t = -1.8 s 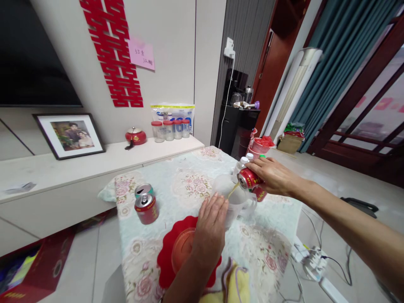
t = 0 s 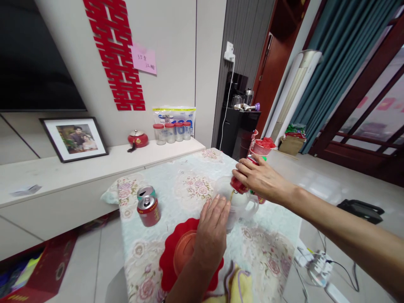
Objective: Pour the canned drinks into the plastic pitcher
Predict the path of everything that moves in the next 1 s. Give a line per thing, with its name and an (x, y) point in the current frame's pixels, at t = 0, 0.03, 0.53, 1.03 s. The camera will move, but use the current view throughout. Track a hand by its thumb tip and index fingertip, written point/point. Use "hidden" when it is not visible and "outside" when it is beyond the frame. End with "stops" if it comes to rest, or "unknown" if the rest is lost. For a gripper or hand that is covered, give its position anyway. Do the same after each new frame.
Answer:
red drink can: (242, 179) (241, 180) (238, 182) (237, 187)
right hand: (243, 176)/(237, 176) (243, 176)/(237, 176) (240, 179)/(231, 179) (241, 182)/(227, 182)

